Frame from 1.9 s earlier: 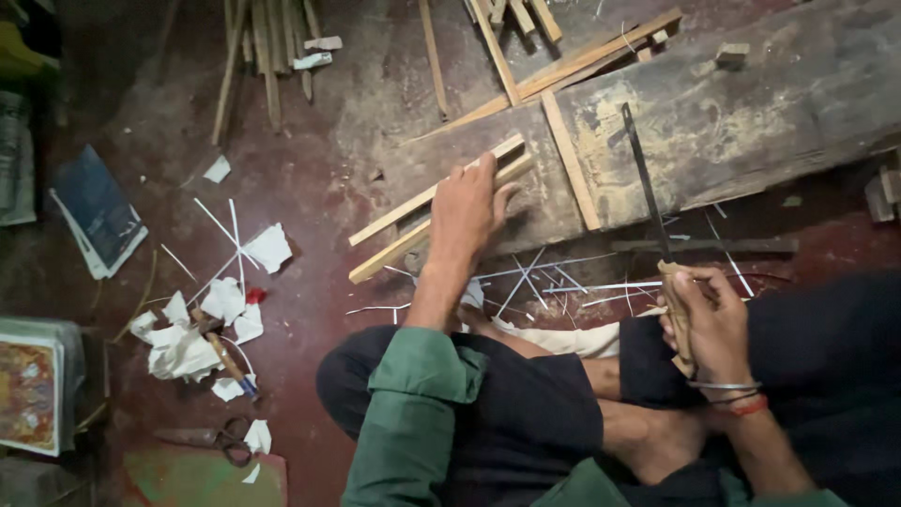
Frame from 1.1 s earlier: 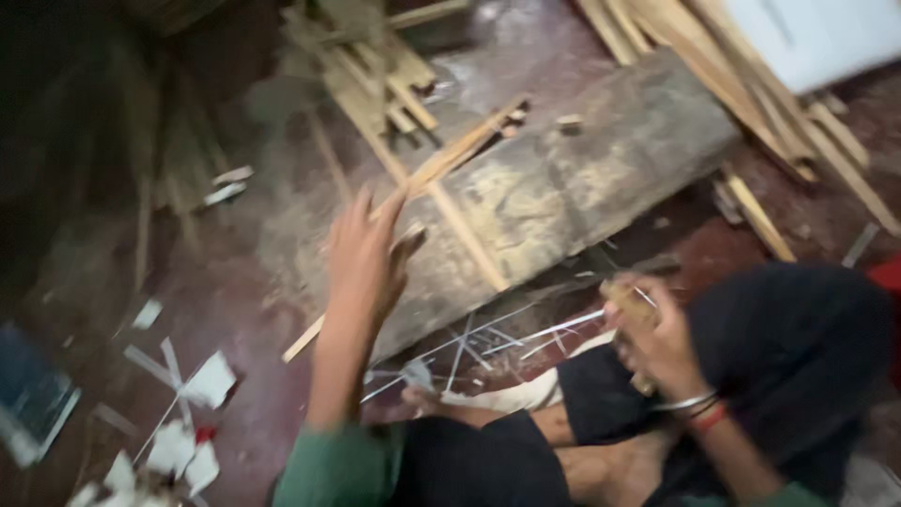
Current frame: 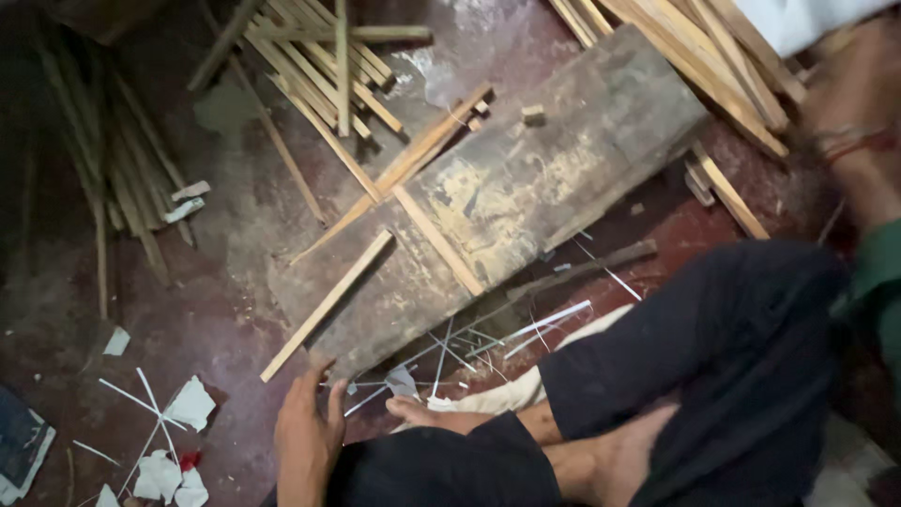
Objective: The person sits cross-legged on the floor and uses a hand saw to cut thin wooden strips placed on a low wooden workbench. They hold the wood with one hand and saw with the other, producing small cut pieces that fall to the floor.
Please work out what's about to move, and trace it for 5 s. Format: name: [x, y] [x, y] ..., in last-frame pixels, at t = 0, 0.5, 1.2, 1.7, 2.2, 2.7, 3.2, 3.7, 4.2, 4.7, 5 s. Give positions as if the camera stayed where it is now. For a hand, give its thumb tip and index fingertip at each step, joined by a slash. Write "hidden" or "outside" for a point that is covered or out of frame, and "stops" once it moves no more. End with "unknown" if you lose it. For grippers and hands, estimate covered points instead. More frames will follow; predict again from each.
hand saw with wooden handle: hidden [750, 77] hidden hidden [737, 115] [715, 377] [636, 482] outside [788, 457] [519, 339] [499, 248]
long pale wooden strip: hidden hidden hidden hidden [678, 45] [651, 201] [599, 355] [514, 358] [501, 355] [559, 337] [523, 264]
left hand: [342, 382]/[330, 359] [347, 382]/[336, 361] [344, 373]/[331, 353] [344, 370]/[330, 351] [340, 369]/[326, 349] [312, 368]/[304, 350] [418, 404]/[425, 359] [471, 495]/[500, 445] outside/[432, 506] [444, 434]/[449, 390] [438, 340]/[428, 318]
right hand: [784, 103]/[824, 82] [752, 122]/[787, 81] [747, 152]/[773, 128] [781, 98]/[743, 103] [694, 172]/[664, 181] [677, 456]/[630, 418] outside outside [679, 505]/[675, 462] [597, 330]/[562, 296] [573, 249]/[556, 228]

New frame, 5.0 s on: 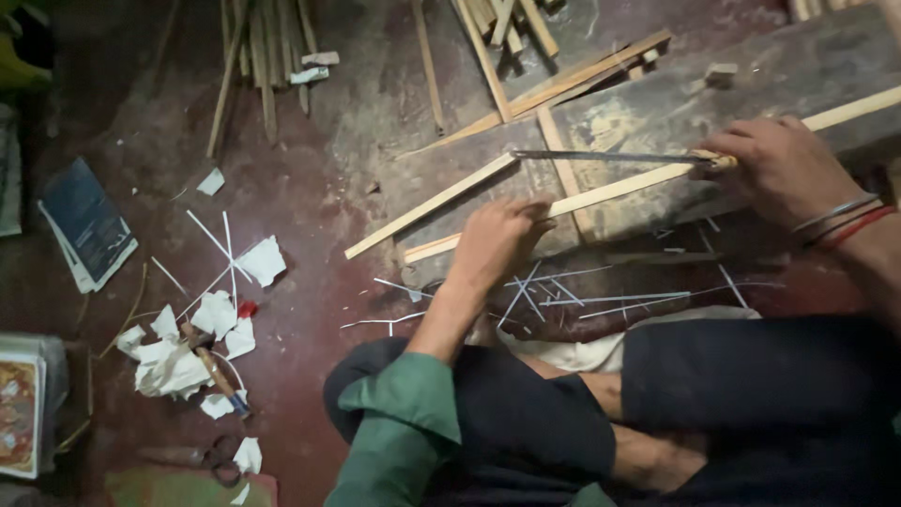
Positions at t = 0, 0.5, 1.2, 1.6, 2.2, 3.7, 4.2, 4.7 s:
hand saw with wooden handle: [631, 158] [652, 126] [796, 90] [665, 154] [636, 146] [658, 146] [656, 140] [654, 134]
long pale wooden strip: [662, 175] [669, 146] [684, 133] [656, 142] [630, 150] [617, 150] [616, 150] [626, 147]
short pale wooden strip: [431, 206] [453, 156] [542, 185] [555, 187] [561, 190] [546, 183] stops
left hand: [548, 225]/[546, 201] [503, 154]/[489, 123] [586, 190]/[598, 156] [617, 201]/[622, 161] [555, 200]/[553, 151] [474, 194]/[428, 192] stops
right hand: [715, 177]/[705, 151] [730, 149]/[715, 123] [772, 106]/[784, 94] [672, 175]/[669, 142] [666, 170]/[668, 149] [652, 160]/[665, 143] [662, 164]/[665, 136] [659, 158]/[666, 135]

